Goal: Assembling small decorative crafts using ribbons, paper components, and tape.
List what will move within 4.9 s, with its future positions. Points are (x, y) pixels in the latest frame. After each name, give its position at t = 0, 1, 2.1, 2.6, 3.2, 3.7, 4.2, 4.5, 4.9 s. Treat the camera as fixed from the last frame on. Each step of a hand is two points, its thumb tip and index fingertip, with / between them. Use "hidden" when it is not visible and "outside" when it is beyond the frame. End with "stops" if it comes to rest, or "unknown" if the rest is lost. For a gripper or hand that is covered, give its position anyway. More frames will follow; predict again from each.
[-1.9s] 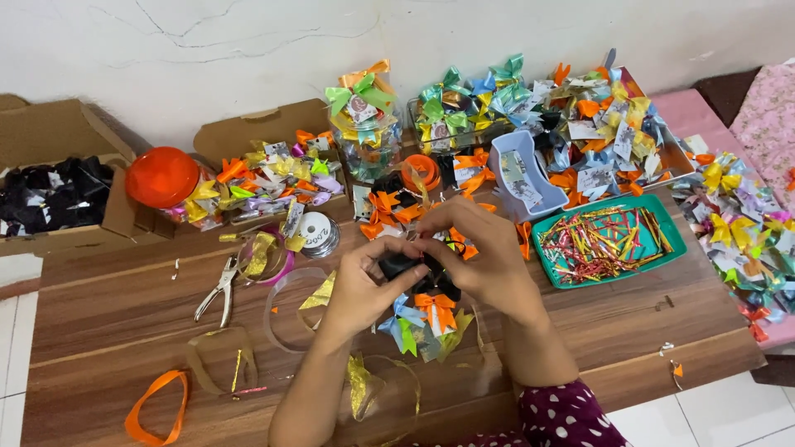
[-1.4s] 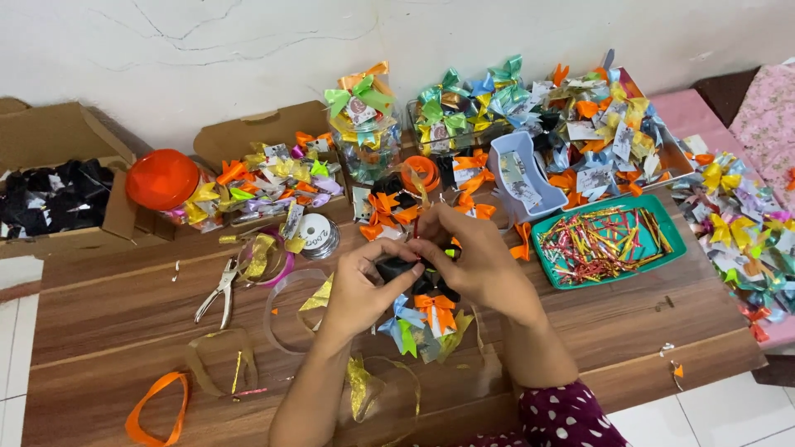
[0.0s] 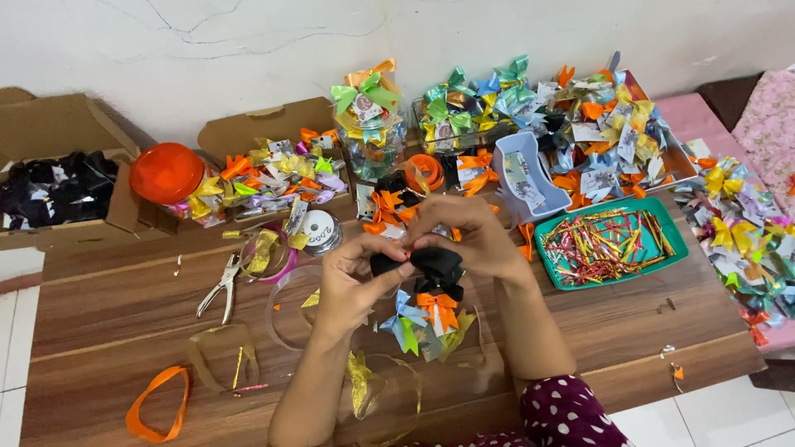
black ribbon bow with red twist tie: (414, 262) (395, 237) (401, 249) (409, 243) (408, 250) (406, 250) (382, 237) (379, 255) (389, 262)
left hand: (415, 268)/(402, 255) (388, 241)/(374, 237) (401, 254)/(396, 246) (400, 254)/(398, 241) (400, 256)/(399, 250) (398, 250)/(393, 245) (385, 241)/(375, 235) (401, 248)/(396, 244) (405, 256)/(400, 255)
right hand: (409, 238)/(404, 246) (383, 249)/(390, 243) (404, 255)/(415, 239) (404, 262)/(412, 216) (405, 258)/(400, 238) (405, 265)/(416, 214) (406, 250)/(404, 256) (398, 248)/(399, 254) (417, 233)/(407, 243)

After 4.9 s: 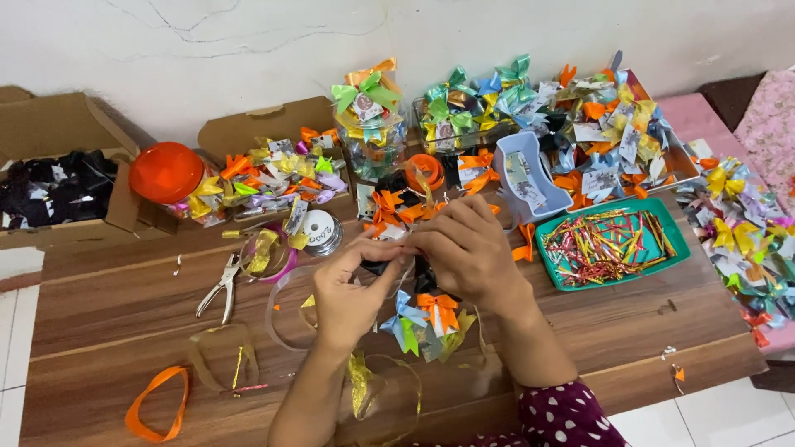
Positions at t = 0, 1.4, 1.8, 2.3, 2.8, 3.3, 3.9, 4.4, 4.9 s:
black ribbon bow with red twist tie: (390, 262) (395, 255) (405, 259) (402, 257) (400, 260) (393, 265) (391, 266) (411, 263) (403, 261)
left hand: (405, 256)/(400, 255) (400, 258)/(389, 261) (418, 271)/(407, 254) (410, 268)/(395, 233) (392, 263)/(396, 253) (401, 266)/(396, 254) (405, 271)/(392, 258) (413, 267)/(400, 257) (402, 259)/(399, 250)
right hand: (418, 234)/(408, 243) (438, 231)/(418, 240) (416, 253)/(414, 246) (420, 245)/(417, 244) (424, 248)/(418, 258) (437, 247)/(414, 264) (429, 244)/(408, 263) (411, 275)/(404, 246) (412, 252)/(405, 254)

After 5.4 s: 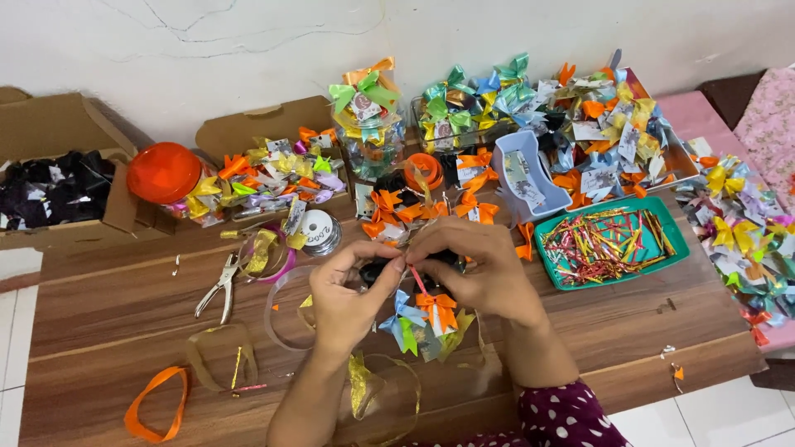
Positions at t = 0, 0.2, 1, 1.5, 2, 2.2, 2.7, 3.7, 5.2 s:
left hand: (400, 259)/(394, 250) (395, 256)/(392, 247) (406, 261)/(399, 254) (419, 269)/(416, 265) (423, 266)/(423, 262) (420, 269)/(421, 262) (407, 257)/(407, 253) (392, 248)/(391, 248) (399, 253)/(393, 254)
right hand: (409, 262)/(404, 263) (417, 253)/(413, 249) (416, 249)/(409, 246) (411, 249)/(412, 260) (415, 249)/(415, 263) (417, 243)/(419, 251) (412, 259)/(415, 268) (412, 267)/(426, 182) (430, 243)/(417, 215)

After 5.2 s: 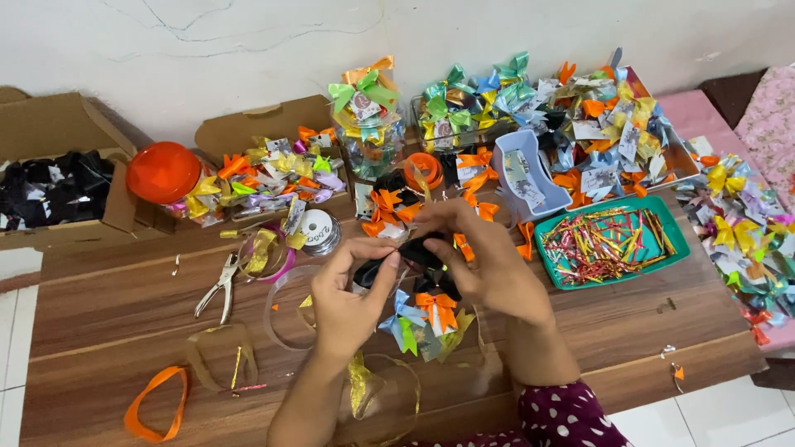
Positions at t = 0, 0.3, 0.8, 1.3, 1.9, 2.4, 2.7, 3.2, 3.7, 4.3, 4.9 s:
black ribbon bow with red twist tie: (402, 256) (397, 259) (388, 252) (388, 261) (405, 277) (405, 274) (403, 274) (406, 259) (389, 265) (390, 264) (401, 255)
left hand: (398, 253)/(392, 254) (399, 262)/(393, 259) (391, 254)/(386, 249) (400, 256)/(398, 253) (418, 279)/(417, 274) (417, 273)/(416, 266) (412, 270)/(412, 264) (397, 264)/(395, 253) (404, 263)/(395, 252) stops
right hand: (429, 243)/(416, 215) (429, 234)/(418, 223) (407, 256)/(400, 271) (408, 247)/(401, 266) (443, 221)/(424, 226) (409, 262)/(412, 260) (407, 256)/(408, 260) (412, 269)/(409, 220) (432, 249)/(402, 255) (438, 243)/(413, 252) (428, 242)/(412, 241)

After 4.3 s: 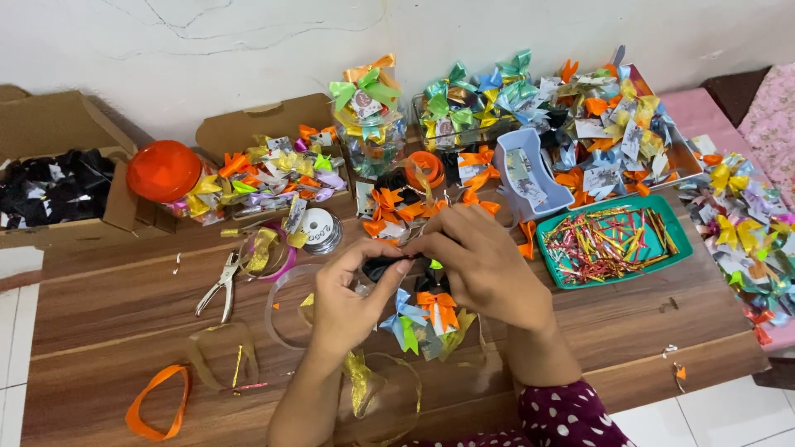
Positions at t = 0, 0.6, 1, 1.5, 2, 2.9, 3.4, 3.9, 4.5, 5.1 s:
black ribbon bow with red twist tie: (393, 263) (403, 254) (405, 248) (417, 248) (397, 233) (399, 225) (412, 232) (414, 241) (408, 246) (396, 248)
left hand: (407, 262)/(401, 254) (404, 257)/(398, 253) (398, 256)/(387, 254) (412, 258)/(411, 246) (391, 242)/(385, 232) (384, 238)/(388, 225) (419, 285)/(405, 227) (396, 273)/(400, 231) (395, 288)/(395, 236) (381, 268)/(389, 249)
right hand: (440, 242)/(415, 251) (431, 241)/(414, 240) (428, 249)/(419, 203) (420, 247)/(407, 208) (406, 258)/(423, 236) (500, 175)/(503, 171) (538, 191)/(546, 185) (534, 200)/(545, 183) (541, 189)/(551, 182) (558, 169)/(559, 172)

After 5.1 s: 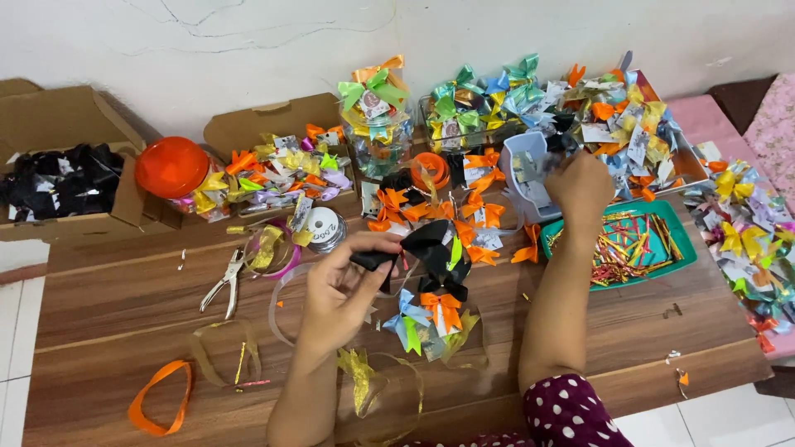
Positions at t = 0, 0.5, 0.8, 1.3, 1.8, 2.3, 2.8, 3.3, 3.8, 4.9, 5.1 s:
black ribbon bow with red twist tie: (402, 248) (385, 229) (386, 228) (384, 228) (389, 234) (402, 245) (410, 251) (413, 255) stops
small printed paper tag: (555, 163) (484, 203) (449, 237) (434, 270) (410, 268) (413, 266) (419, 266) (426, 268) (427, 271) (432, 278) (434, 277)
left hand: (387, 268)/(395, 249) (380, 244)/(375, 230) (381, 244)/(376, 232) (375, 246)/(370, 233) (383, 253)/(380, 242) (388, 264)/(391, 251) (403, 269)/(405, 257) (400, 272)/(405, 269) (398, 275)/(407, 268) (397, 276)/(401, 271) (402, 292)/(400, 279)
right hand: (563, 173)/(563, 175) (483, 215)/(498, 176) (447, 253)/(452, 201) (453, 264)/(453, 249) (420, 257)/(414, 248) (421, 252)/(416, 247) (437, 256)/(425, 249) (454, 249)/(424, 255) (442, 247)/(417, 246) (445, 253)/(424, 251) (447, 246)/(426, 250)

